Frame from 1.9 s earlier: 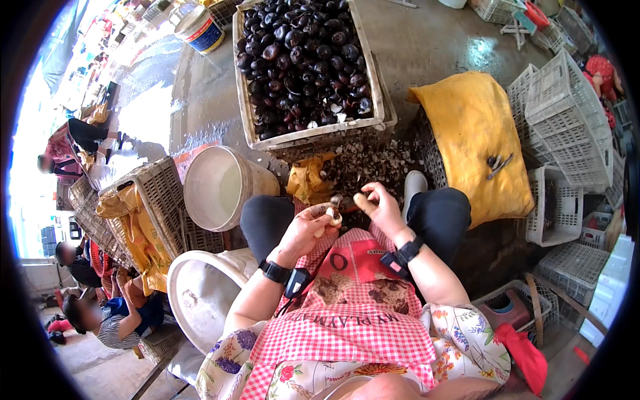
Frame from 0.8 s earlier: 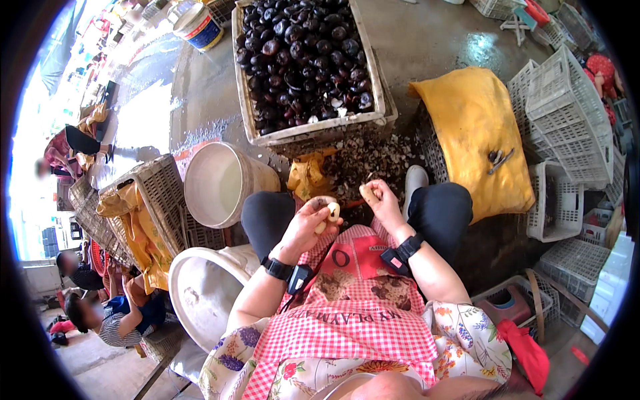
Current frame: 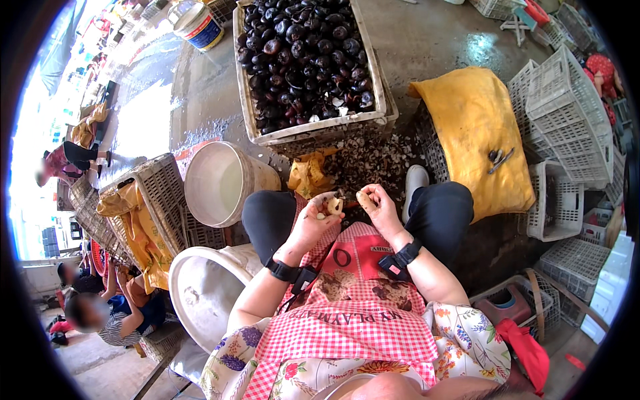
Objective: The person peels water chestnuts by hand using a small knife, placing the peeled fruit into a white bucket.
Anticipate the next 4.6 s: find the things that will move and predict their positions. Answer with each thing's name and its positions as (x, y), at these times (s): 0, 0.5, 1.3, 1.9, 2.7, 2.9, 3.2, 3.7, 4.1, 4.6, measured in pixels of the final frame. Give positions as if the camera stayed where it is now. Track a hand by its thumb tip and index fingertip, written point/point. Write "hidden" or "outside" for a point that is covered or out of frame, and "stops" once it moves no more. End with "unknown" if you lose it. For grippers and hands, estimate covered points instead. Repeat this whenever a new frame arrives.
small wooden-handled knife: (363, 201) (350, 209) (353, 197) (376, 187) (355, 197) (375, 182) (349, 206) (340, 214) (347, 216) (361, 212)
peeled water chestnut: (335, 205) (335, 203) (330, 205) (321, 189) (336, 186) (332, 190) (332, 182) (335, 184) (338, 183) (334, 177)
peeled water chestnut: (321, 215) (319, 215) (316, 216) (311, 212) (328, 208) (324, 212) (330, 204) (330, 206) (335, 205) (331, 199)
left hand: (339, 217)/(335, 195) (340, 215)/(336, 196) (333, 216)/(326, 198) (308, 192)/(317, 183) (328, 191)/(331, 179) (328, 195)/(331, 181) (329, 190)/(331, 176) (332, 191)/(334, 177) (334, 189)/(335, 172) (331, 182)/(331, 167)
right hand: (357, 198)/(361, 193) (344, 209)/(348, 201) (353, 195)/(360, 189) (371, 181)/(374, 185) (353, 194)/(358, 187) (370, 180)/(373, 184) (345, 199)/(341, 199) (334, 212)/(335, 199) (342, 213)/(338, 195) (355, 209)/(348, 200)

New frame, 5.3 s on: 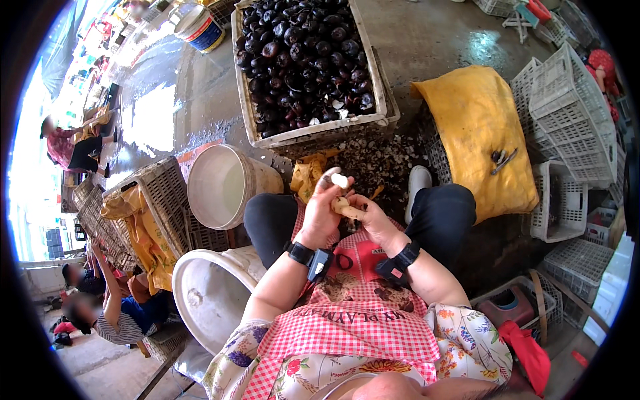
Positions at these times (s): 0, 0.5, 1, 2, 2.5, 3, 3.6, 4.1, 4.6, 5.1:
small wooden-handled knife: (350, 212) (368, 203) (371, 196) (382, 188) (380, 187) (381, 189) (377, 195) (374, 195) (369, 200) (378, 191)
peeled water chestnut: (339, 181) (350, 195) (346, 196) (329, 197) (198, 259) hidden hidden hidden hidden hidden
dark-skinned water chestnut: hidden hidden hidden hidden hidden hidden hidden (289, 85) (296, 56) (314, 163)
left hand: (336, 187)/(338, 171) (354, 208)/(354, 185) (347, 208)/(347, 188) (326, 198)/(329, 188) (200, 264)/(199, 257) (189, 229)/(185, 225) (297, 75)/(286, 58) (295, 92)/(288, 78) (299, 64)/(286, 50) (319, 166)/(314, 149)
right hand: (345, 207)/(343, 205) (362, 197)/(356, 198) (366, 192)/(365, 195) (375, 184)/(382, 187) (376, 182)/(378, 190) (374, 185)/(379, 191) (372, 192)/(377, 199) (370, 192)/(374, 203) (365, 196)/(369, 207) (374, 185)/(370, 195)

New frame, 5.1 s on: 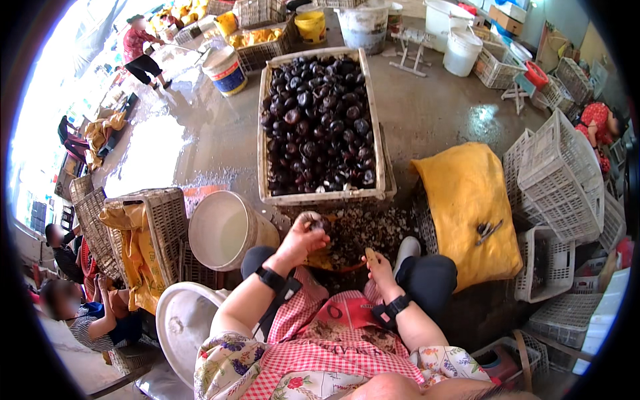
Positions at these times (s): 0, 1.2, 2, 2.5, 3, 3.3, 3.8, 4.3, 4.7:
small wooden-handled knife: (370, 257) (350, 260) (338, 274) (358, 256) (345, 266) (348, 263) (347, 265) (335, 271) (336, 264)
dark-skinned water chestnut: (317, 225) (333, 271) (325, 272) (326, 264) (319, 261) (326, 261) (333, 268) (332, 264) (325, 265)
left hand: (322, 229)/(319, 213) (339, 283)/(337, 264) (334, 282)/(333, 262) (329, 278)/(326, 257) (321, 271)/(318, 249) (330, 272)/(324, 253) (328, 263)/(335, 265) (333, 275)/(335, 258) (334, 273)/(333, 256)
right hand: (367, 251)/(363, 260) (347, 260)/(359, 255) (342, 262)/(352, 254) (352, 255)/(361, 253) (342, 263)/(351, 263) (345, 258)/(343, 264) (342, 261)/(335, 268) (331, 269)/(329, 263) (335, 262)/(333, 262)

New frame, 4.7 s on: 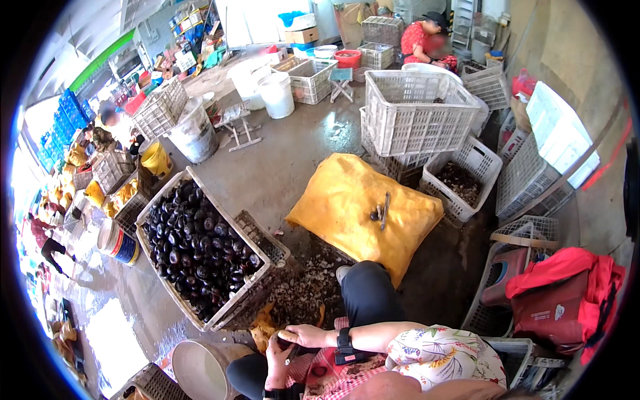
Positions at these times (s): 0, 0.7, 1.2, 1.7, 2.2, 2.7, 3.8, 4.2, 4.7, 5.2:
small wooden-handled knife: (287, 336) (292, 337) (300, 331) (296, 339) (293, 322) (289, 335) (305, 316) (287, 331) (281, 339) (300, 314)
dark-skinned water chestnut: (283, 343) (289, 341) (296, 338) (291, 344) (279, 340) (274, 344) (276, 343) (278, 343) (266, 347) (276, 343)
left hand: (295, 343)/(283, 332) (300, 342)/(287, 331) (306, 341)/(294, 329) (305, 347)/(293, 333) (289, 343)/(280, 334) (285, 344)/(278, 339) stops
right hand: (282, 336)/(286, 337) (285, 337)/(288, 333) (294, 325)/(294, 334) (291, 345)/(298, 343) (286, 321)/(288, 331) (284, 335)/(284, 323) (292, 320)/(300, 310) (281, 337)/(284, 322) (277, 338)/(278, 327) (290, 319)/(298, 307)

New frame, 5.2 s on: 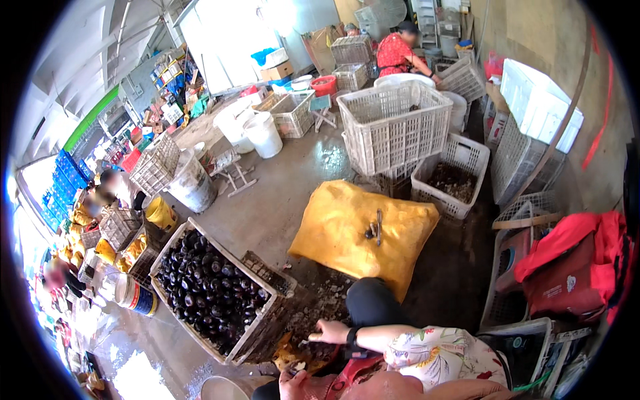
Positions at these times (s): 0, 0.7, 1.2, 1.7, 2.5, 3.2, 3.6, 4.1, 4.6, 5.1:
small wooden-handled knife: (315, 337) (315, 337) (320, 346) (321, 347) (323, 347) (319, 343) (306, 359) (310, 357) (311, 338) (315, 340)
left hand: (301, 368)/(292, 360) (305, 362)/(296, 354) (319, 361)/(311, 352) (311, 364)/(302, 355) (314, 366)/(305, 356) (306, 364)/(295, 356) stops
right hand: (306, 342)/(313, 331) (307, 340)/(315, 331) (313, 346)/(326, 350) (312, 348)/(330, 352) (315, 348)/(331, 353) (313, 344)/(320, 346) (300, 361)/(300, 347) (303, 359)/(306, 350) (304, 345)/(311, 333) (309, 342)/(316, 336)

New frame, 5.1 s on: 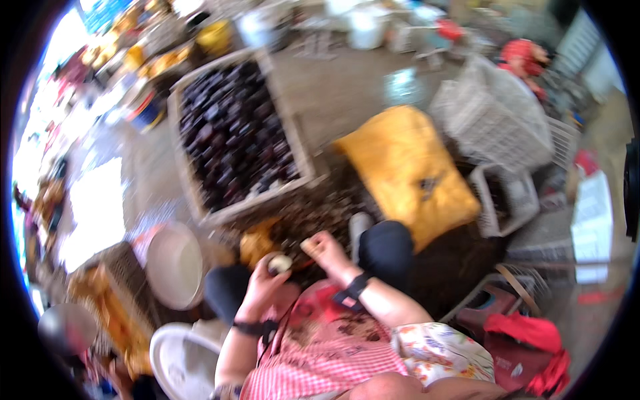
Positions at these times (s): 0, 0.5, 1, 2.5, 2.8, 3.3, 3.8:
small wooden-handled knife: (308, 247) (291, 265) (312, 245) (293, 274) (305, 249) (311, 243) (299, 255)
left hand: (288, 274)/(280, 256) (279, 270)/(279, 257) (277, 274)/(278, 262) (275, 274)/(275, 260) (274, 276)/(271, 258) (282, 272)/(281, 260) (279, 272)/(281, 262)
right hand: (302, 247)/(310, 242) (291, 262)/(297, 243) (301, 248)/(313, 237) (293, 271)/(299, 251) (303, 248)/(311, 242) (304, 248)/(314, 239) (296, 254)/(307, 238)

